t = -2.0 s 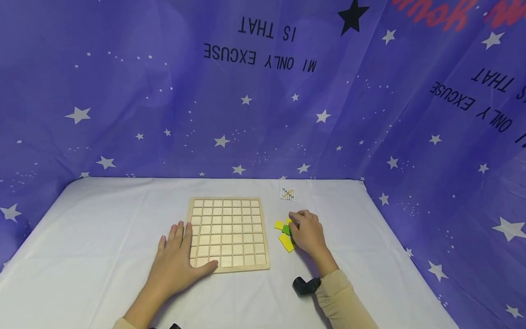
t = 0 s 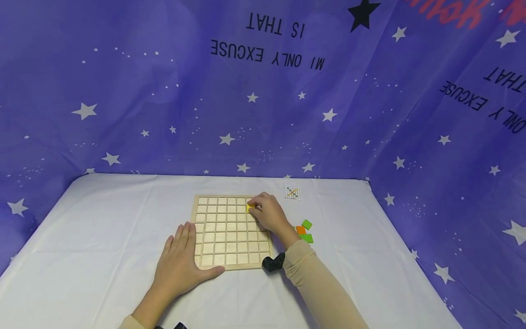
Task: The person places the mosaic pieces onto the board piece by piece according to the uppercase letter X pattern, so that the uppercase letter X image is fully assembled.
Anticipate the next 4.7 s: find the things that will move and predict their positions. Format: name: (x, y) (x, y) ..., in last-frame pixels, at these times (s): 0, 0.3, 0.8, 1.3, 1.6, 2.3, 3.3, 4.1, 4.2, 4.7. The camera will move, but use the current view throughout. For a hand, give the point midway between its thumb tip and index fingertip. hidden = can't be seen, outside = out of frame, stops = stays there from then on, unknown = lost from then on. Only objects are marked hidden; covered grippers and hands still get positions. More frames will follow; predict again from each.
yellow square tile: (282, 224) (282, 224) (282, 224) (280, 223) (278, 220) (243, 214) stops
orange square tile: (301, 229) (301, 229) (301, 229) (301, 229) (301, 229) (301, 229) (301, 229) (301, 229) (301, 228) (282, 216)
right hand: (246, 208) (247, 210) (279, 208) (277, 223) (275, 221) (240, 214) (250, 220) (296, 230) (296, 230) (276, 219)

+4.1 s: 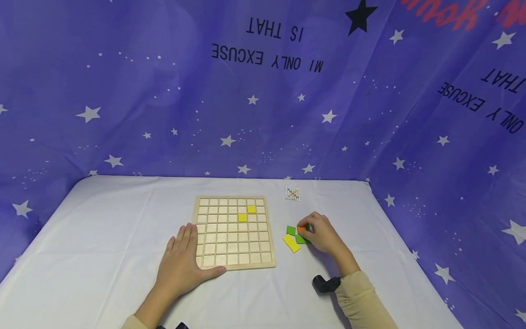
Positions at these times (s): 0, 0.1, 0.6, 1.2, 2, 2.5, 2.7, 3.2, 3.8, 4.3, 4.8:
orange square tile: (302, 229) (302, 228) (282, 217) (235, 222) stops
yellow square tile: (288, 239) (288, 239) (288, 239) (288, 239) (288, 239) (288, 239) (288, 239) (288, 239) (287, 238) (279, 230) (235, 231)
right hand: (296, 231) (297, 231) (277, 219) (229, 225) (226, 226) (228, 228) (233, 226) (273, 233) (287, 245) (278, 235) (233, 233)

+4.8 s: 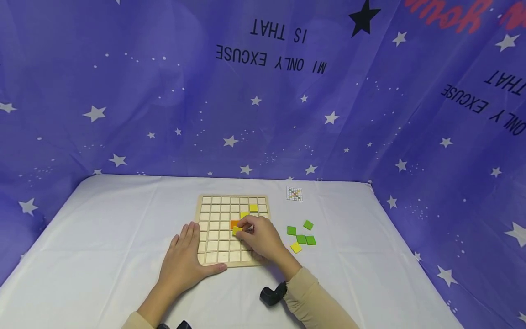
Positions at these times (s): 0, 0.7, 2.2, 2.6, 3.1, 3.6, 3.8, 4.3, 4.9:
yellow square tile: (238, 230) (224, 234) stops
yellow square tile: (296, 248) (296, 248) (296, 247) (285, 243) (235, 241) (211, 243) stops
right hand: (236, 232) (221, 236) (296, 254) (284, 248) (234, 244) (209, 246) stops

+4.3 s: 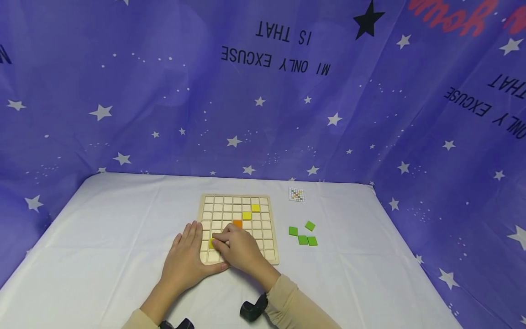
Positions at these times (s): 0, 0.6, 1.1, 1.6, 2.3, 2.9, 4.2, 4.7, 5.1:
green square tile: (293, 231) (293, 231) (293, 231) (294, 229) (269, 218) (222, 209) (218, 207) stops
right hand: (210, 241) (209, 245) (241, 233) (293, 228) (268, 214) (221, 206) (235, 203) (298, 217) (312, 228)

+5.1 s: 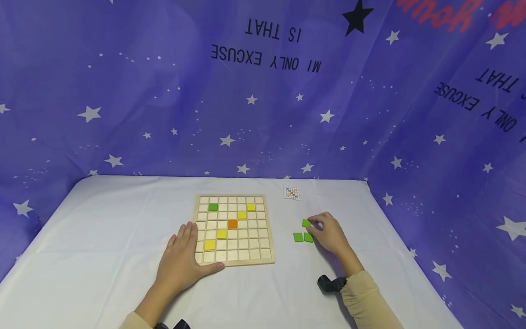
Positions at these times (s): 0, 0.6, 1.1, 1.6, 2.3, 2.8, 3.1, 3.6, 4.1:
green square tile: (307, 223) (272, 215) (229, 212) (222, 214) stops
green square tile: (298, 238) (298, 238) (298, 238) (298, 238) (298, 238) (298, 238) (298, 238) (298, 236) (289, 230)
right hand: (307, 225) (271, 215) (227, 213) (219, 214) (224, 215) (262, 217) (289, 227) (297, 238) (286, 233)

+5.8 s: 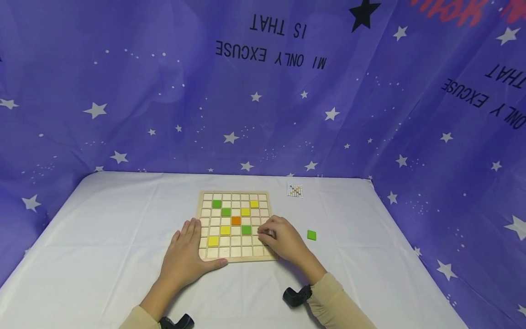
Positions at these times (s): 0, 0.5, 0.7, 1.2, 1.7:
green square tile: (311, 235) (311, 235) (312, 233) (292, 231) (257, 235)
right hand: (257, 235) (304, 230) (308, 235) (288, 232) (254, 237)

